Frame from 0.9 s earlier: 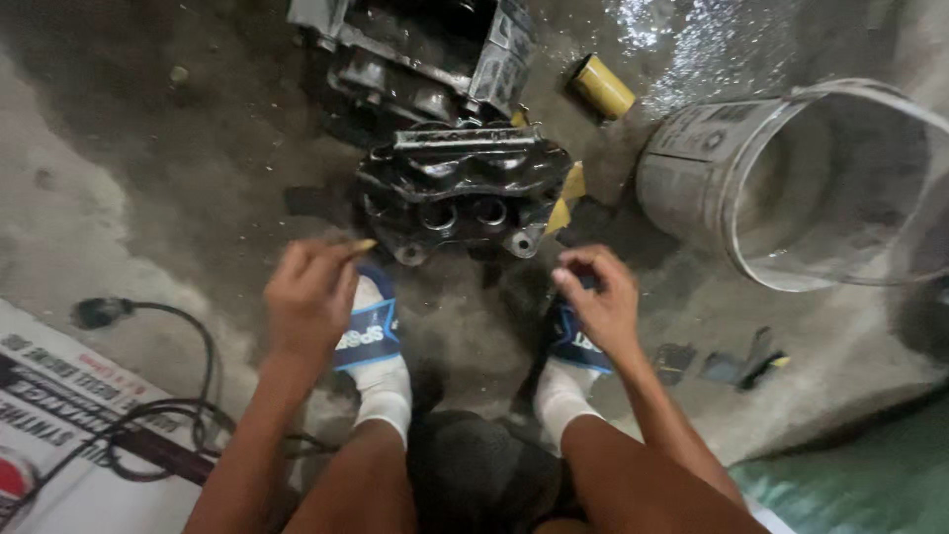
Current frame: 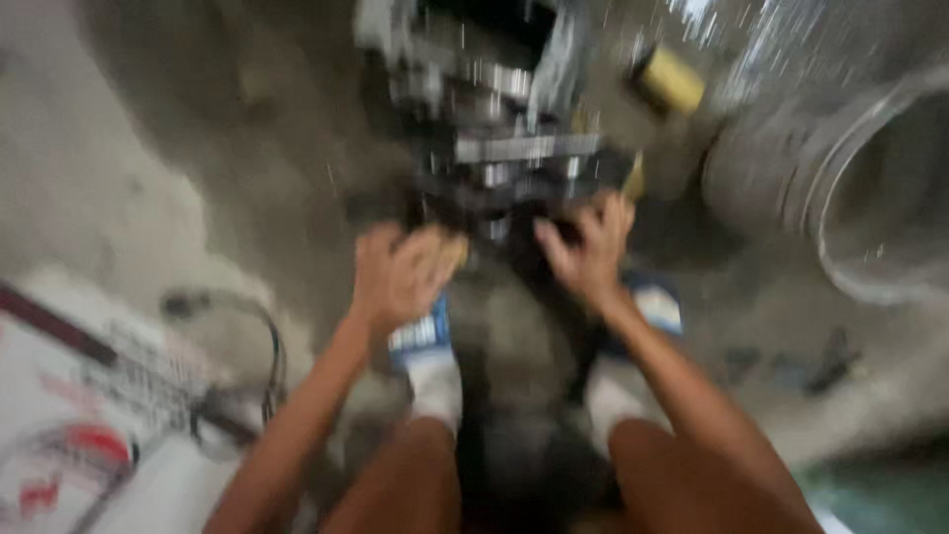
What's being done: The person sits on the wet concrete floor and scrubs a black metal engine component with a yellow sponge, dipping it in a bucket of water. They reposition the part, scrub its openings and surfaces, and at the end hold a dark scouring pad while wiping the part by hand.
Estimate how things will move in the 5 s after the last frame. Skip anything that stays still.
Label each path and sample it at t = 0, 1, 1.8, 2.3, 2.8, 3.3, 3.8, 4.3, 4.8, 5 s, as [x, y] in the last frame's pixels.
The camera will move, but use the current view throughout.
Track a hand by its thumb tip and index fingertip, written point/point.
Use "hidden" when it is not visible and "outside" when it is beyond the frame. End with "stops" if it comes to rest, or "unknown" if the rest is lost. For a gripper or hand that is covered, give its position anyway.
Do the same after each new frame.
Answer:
small yellow and black scouring pad: [455, 251] [625, 300] [788, 207] [465, 231] [474, 252] [444, 239] [460, 240] [465, 243] [401, 253] [490, 286]
left hand: [457, 278]/[466, 247] [598, 326]/[622, 303] [641, 279]/[649, 232] [456, 254]/[455, 230] [481, 276]/[476, 247] [463, 255]/[465, 244] [466, 258]/[464, 248] [467, 255]/[469, 246] [407, 269]/[406, 271] [473, 286]/[473, 274]
right hand: [536, 232]/[557, 215] [638, 330]/[634, 291] [798, 215]/[809, 189] [546, 144]/[565, 114] [527, 124]/[551, 87] [520, 120]/[547, 80] [517, 120]/[544, 77] [519, 116]/[546, 72] [520, 165]/[544, 136] [500, 290]/[510, 263]

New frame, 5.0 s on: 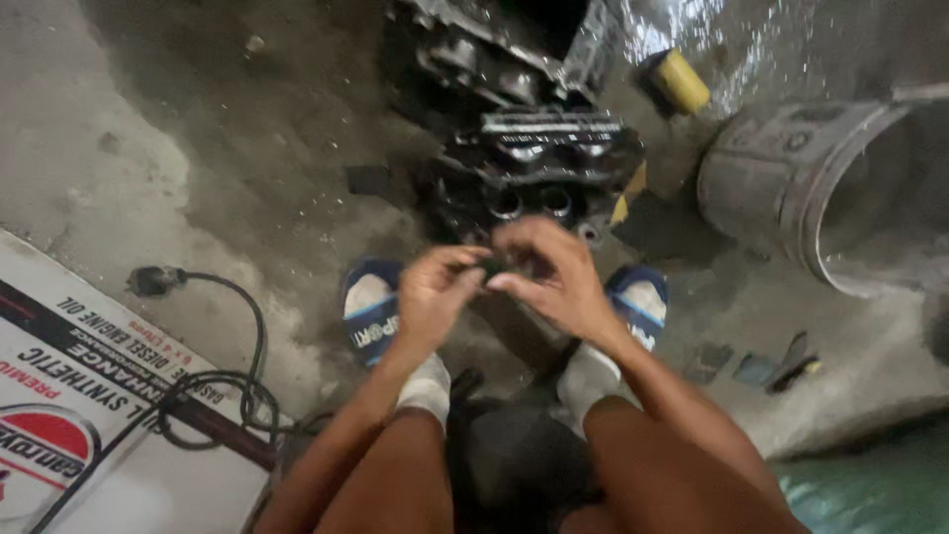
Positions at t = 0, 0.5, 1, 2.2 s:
small yellow and black scouring pad: [492, 268] [505, 219] [506, 214] [638, 235]
left hand: [471, 269]/[472, 257] [424, 236]/[428, 226] [394, 248]/[446, 233] [389, 234]/[465, 228]
right hand: [506, 271]/[518, 246] [508, 234]/[514, 222] [514, 227]/[514, 216] [658, 240]/[651, 237]

